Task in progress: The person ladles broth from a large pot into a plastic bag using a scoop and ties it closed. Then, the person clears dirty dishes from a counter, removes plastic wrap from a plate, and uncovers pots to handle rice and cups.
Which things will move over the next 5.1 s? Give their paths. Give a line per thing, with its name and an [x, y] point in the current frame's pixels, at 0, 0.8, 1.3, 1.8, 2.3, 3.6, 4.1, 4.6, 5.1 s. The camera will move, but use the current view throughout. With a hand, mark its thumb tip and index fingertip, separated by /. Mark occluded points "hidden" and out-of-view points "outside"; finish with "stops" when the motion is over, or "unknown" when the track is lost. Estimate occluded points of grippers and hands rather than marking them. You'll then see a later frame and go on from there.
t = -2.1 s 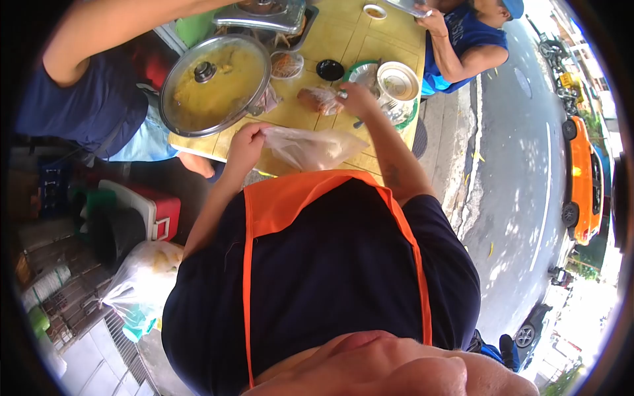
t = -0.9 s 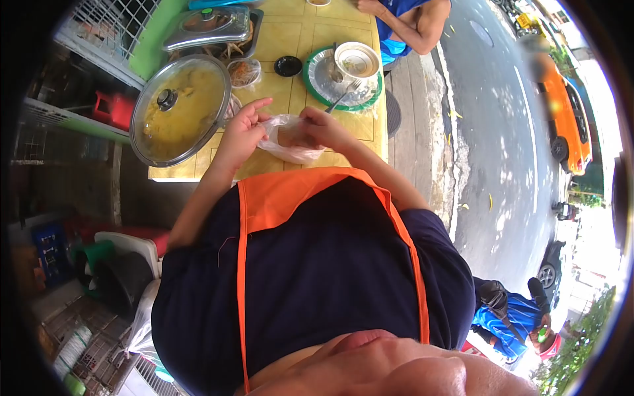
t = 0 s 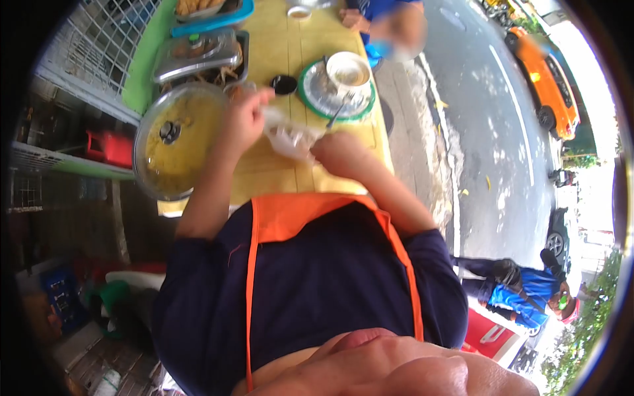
green-rimmed plate: [336, 90] [336, 90] [351, 85] [347, 85] [348, 90] [120, 263] [103, 292] [120, 325] [115, 335]
white soup bowl: [348, 71] [348, 71] [353, 68] [350, 69] [346, 66] [86, 246] [85, 306] [99, 333] [102, 305]
small black sauce bowl: [283, 85] [283, 85] [282, 84] [280, 84] [322, 63] [87, 268] [82, 308] [95, 334] hidden
metal fork: [339, 110] [339, 110] [345, 105] [340, 100] [338, 104] [142, 255] [115, 278] [121, 306] [109, 316]
metal spoon: [331, 79] [331, 79] [339, 81] [337, 85] hidden [100, 273] [105, 320] [125, 339] hidden
clear plastic plate wrap: [336, 93] [336, 93] [346, 91] [344, 93] [344, 97] [125, 251] [103, 285] [124, 323] [121, 333]
left hand: [259, 111]/[272, 96] [291, 116]/[297, 111] [281, 91]/[281, 95] [279, 97]/[278, 93] [311, 69]/[307, 63] [100, 333]/[95, 308] [107, 338]/[104, 331] [134, 355]/[130, 350] [140, 357]/[138, 351]
right hand: [323, 159]/[323, 159] [374, 96]/[377, 96] [378, 92]/[377, 92] [371, 94]/[369, 87] [372, 89]/[369, 80] [99, 223]/[93, 222] [64, 278]/[59, 274] [88, 321]/[89, 323] [97, 292]/[99, 295]

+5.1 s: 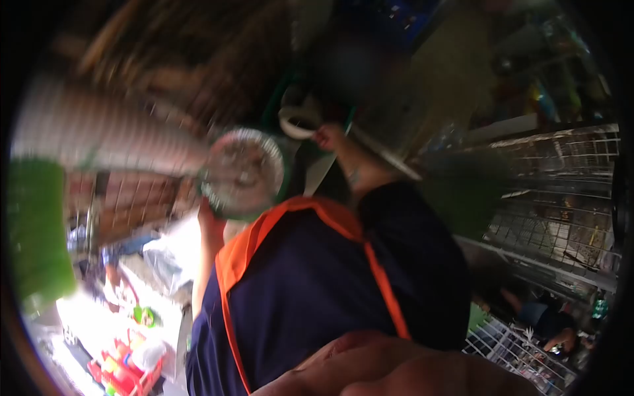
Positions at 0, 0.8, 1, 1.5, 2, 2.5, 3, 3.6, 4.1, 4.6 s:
green-rimmed plate: [244, 174] [284, 130] [295, 136] [281, 142] [274, 148] [255, 171] [261, 158] [286, 120] [294, 120] [305, 120]
metal fork: [272, 185] [273, 134] [270, 143] [254, 160] hidden hidden hidden hidden hidden hidden
clear plastic plate wrap: [244, 174] [286, 123] [297, 129] [282, 134] [276, 139] [255, 169] [260, 157] [281, 124] [267, 142] [279, 137]
left hand: [204, 195]/[212, 186] [249, 153]/[256, 144] [257, 158]/[259, 149] [248, 172]/[250, 164] [239, 180]/[239, 176] [222, 198]/[221, 192] [221, 189]/[231, 178] [259, 175]/[250, 166] [204, 179]/[216, 175] [212, 161]/[213, 157]
right hand: [319, 128]/[313, 130] [309, 152]/[307, 146] [280, 139]/[277, 134] [271, 155]/[270, 153] [264, 156]/[266, 152] [297, 113]/[299, 103] [289, 118]/[277, 128] [326, 91]/[313, 99] [339, 108]/[329, 110] [348, 117]/[337, 113]

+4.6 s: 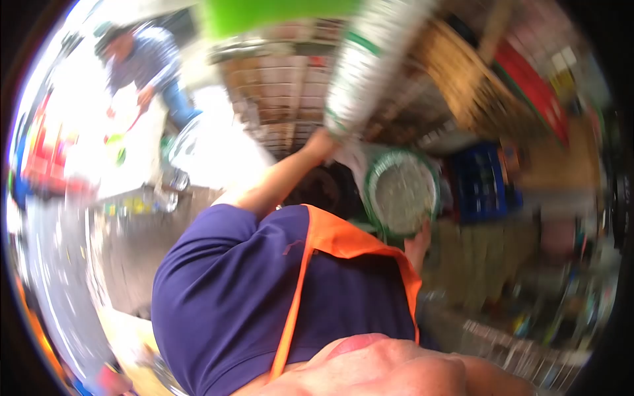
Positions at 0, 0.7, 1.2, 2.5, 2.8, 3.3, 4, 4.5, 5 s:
green-rimmed plate: [403, 193] [430, 215] [429, 220] [404, 193] [396, 205] [404, 203] [551, 90] [540, 90] [577, 153]
clear plastic plate wrap: [386, 183] [403, 196] [412, 198] [406, 182] [401, 186] [395, 186] hidden hidden hidden
left hand: [341, 143]/[340, 141] [351, 165]/[357, 166] [414, 158]/[408, 147] [391, 172]/[390, 142] [405, 177]/[405, 137] [374, 165]/[373, 161] unknown
right hand: [428, 219]/[422, 211] [450, 244]/[447, 236] [462, 229]/[458, 224] [450, 185]/[451, 185] [417, 156]/[417, 153] [433, 215]/[430, 204] [572, 134]/[576, 117] [565, 129]/[575, 106] [591, 184]/[605, 164]

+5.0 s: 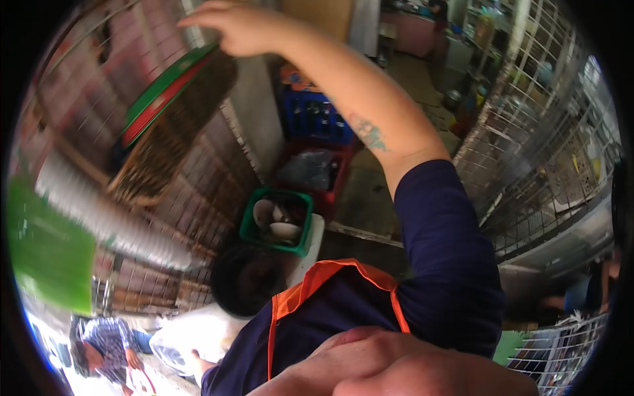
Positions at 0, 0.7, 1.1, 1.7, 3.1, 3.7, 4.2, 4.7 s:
large aluminium pot lid: hidden [524, 109] [524, 109] [526, 109] [560, 138] stops
smaller metal rice pot lid: hidden hidden hidden [559, 155] [559, 155] [561, 156] [562, 192] [566, 181]
orange plastic cup: hidden hidden hidden hidden hidden hidden [565, 130] [560, 157]
right hand: [221, 38]/[182, 29] [400, 100]/[401, 100] [475, 73]/[476, 74] [538, 114]/[541, 116] [570, 133]/[571, 135] [569, 133]/[575, 138] [562, 124]/[564, 127] [553, 155]/[553, 157]

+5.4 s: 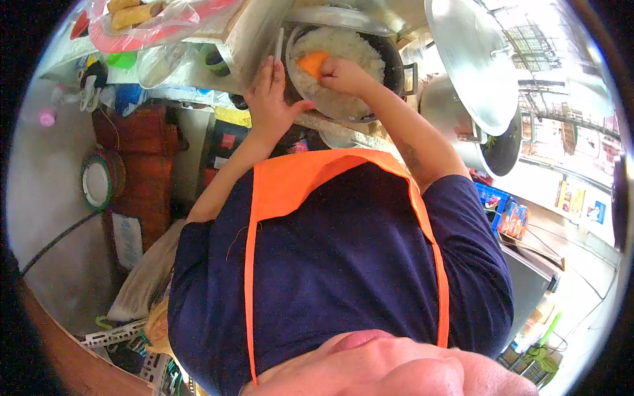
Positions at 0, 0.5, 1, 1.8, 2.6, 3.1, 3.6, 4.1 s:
orange plastic cup: [312, 64] [311, 78] [321, 81] [376, 87] [373, 85] [391, 94] stops
lime green plastic cup: [394, 100] [394, 100] [394, 100] [394, 100] [396, 99] [404, 112] [414, 163] [444, 161]
left hand: [313, 103]/[280, 62] [313, 104]/[281, 62] [313, 101]/[283, 58] [350, 75]/[337, 71] [359, 85]/[352, 77] [405, 161]/[399, 150] [414, 148]/[417, 142] [384, 90]/[382, 94]
right hand: [322, 83]/[322, 79] [319, 98]/[320, 97] [338, 83]/[330, 89] [395, 101]/[396, 95] [404, 110]/[412, 107] [414, 124]/[411, 122] [442, 174]/[445, 168] [461, 182]/[460, 177]

